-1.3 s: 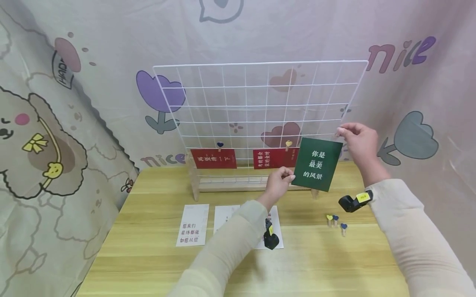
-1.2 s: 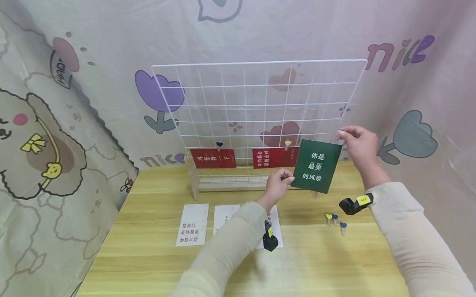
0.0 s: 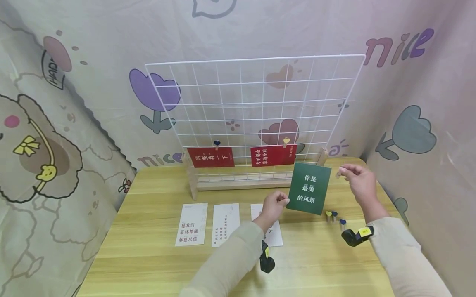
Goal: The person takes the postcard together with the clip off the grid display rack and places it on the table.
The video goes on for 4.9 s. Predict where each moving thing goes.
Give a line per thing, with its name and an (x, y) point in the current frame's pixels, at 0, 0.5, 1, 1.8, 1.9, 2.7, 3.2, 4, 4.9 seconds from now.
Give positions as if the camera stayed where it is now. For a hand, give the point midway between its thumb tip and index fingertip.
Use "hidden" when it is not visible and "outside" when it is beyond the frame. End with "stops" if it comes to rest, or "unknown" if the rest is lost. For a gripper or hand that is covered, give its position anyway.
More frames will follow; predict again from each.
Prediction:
green postcard: (309, 188) (308, 196) (309, 204) (308, 213) (307, 213) (308, 217) (307, 214) hidden (295, 228)
pink heart clip: (339, 173) (340, 188) (341, 204) (346, 218) (347, 219) (351, 227) stops
left hand: (285, 201) (284, 211) (284, 222) (287, 234) (287, 234) (289, 238) (290, 239) unknown
right hand: (341, 170) (341, 185) (341, 202) (345, 214) (346, 215) (350, 225) (349, 225) (351, 226) (354, 219)

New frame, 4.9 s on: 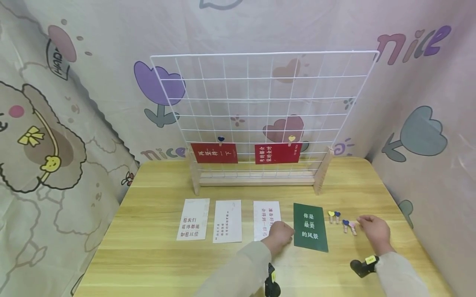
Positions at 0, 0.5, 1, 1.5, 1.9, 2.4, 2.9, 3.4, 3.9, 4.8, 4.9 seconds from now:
left hand: (290, 236) (277, 225) (253, 214) (231, 208) (216, 202) (204, 192) (196, 179) (194, 173) (194, 167) (197, 164) (197, 165)
right hand: (357, 220) (343, 204) (326, 195) (307, 189) (289, 184) (269, 172) (253, 161) (239, 149) (228, 142) (216, 136) (215, 136)

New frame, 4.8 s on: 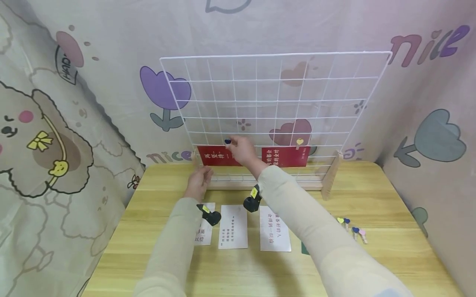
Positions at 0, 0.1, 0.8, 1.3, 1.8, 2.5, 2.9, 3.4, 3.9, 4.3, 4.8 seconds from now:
red postcard reading 再坚持一下: (220, 156) (220, 156) (220, 156) (219, 158) (218, 160) (215, 161) (216, 164) (216, 171) (218, 182) (219, 191) (218, 201)
blue heart clip: (228, 142) (228, 142) (227, 143) (228, 144) (228, 145) (229, 142) (231, 145) (235, 154) (241, 165) (248, 171) (254, 181)
left hand: (203, 168) (203, 168) (201, 167) (196, 169) (192, 170) (190, 172) (190, 175) (189, 183) (191, 193) (192, 201) (191, 213)
right hand: (222, 140) (222, 140) (221, 139) (221, 141) (221, 142) (222, 140) (224, 142) (228, 151) (236, 161) (243, 167) (249, 178)

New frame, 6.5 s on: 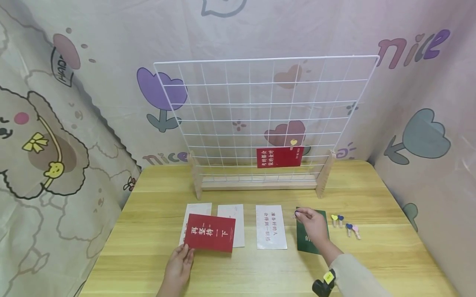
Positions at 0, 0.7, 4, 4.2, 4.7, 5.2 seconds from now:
red postcard reading 再坚持一下: (210, 233) (211, 252) (226, 274) stops
blue heart clip: (297, 214) (315, 227) (336, 233) stops
left hand: (181, 247) (183, 264) (175, 286) (176, 278) (183, 263) (198, 247)
right hand: (293, 214) (314, 227) (336, 226) (330, 219) (327, 211) (320, 201)

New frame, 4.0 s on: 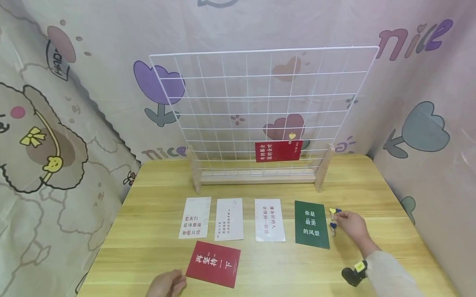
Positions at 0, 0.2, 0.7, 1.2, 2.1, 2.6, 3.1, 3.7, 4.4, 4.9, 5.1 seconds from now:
left hand: (174, 279) (176, 271) (183, 256) (197, 241) (218, 207) (225, 192) (234, 177) (241, 169) (248, 160) (252, 159) (254, 160)
right hand: (334, 219) (328, 213) (325, 205) (318, 195) (304, 177) unknown

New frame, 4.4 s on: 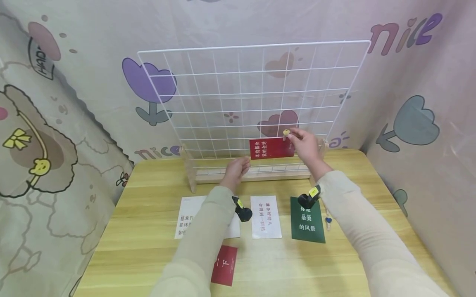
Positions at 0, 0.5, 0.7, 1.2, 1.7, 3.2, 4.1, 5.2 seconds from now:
red postcard reading 考的都会 蒙的全对: (272, 148) (272, 149) (272, 148) (272, 150) (271, 150) (272, 157) (273, 169) (274, 195)
yellow heart clip: (286, 134) (286, 134) (286, 134) (286, 134) (286, 135) (288, 137) (290, 146) (298, 168)
left hand: (243, 158) (247, 157) (249, 157) (250, 161) (248, 161) (247, 166) (248, 179) (248, 206)
right hand: (286, 131) (284, 129) (282, 129) (281, 130) (281, 131) (284, 132) (287, 142) (295, 166)

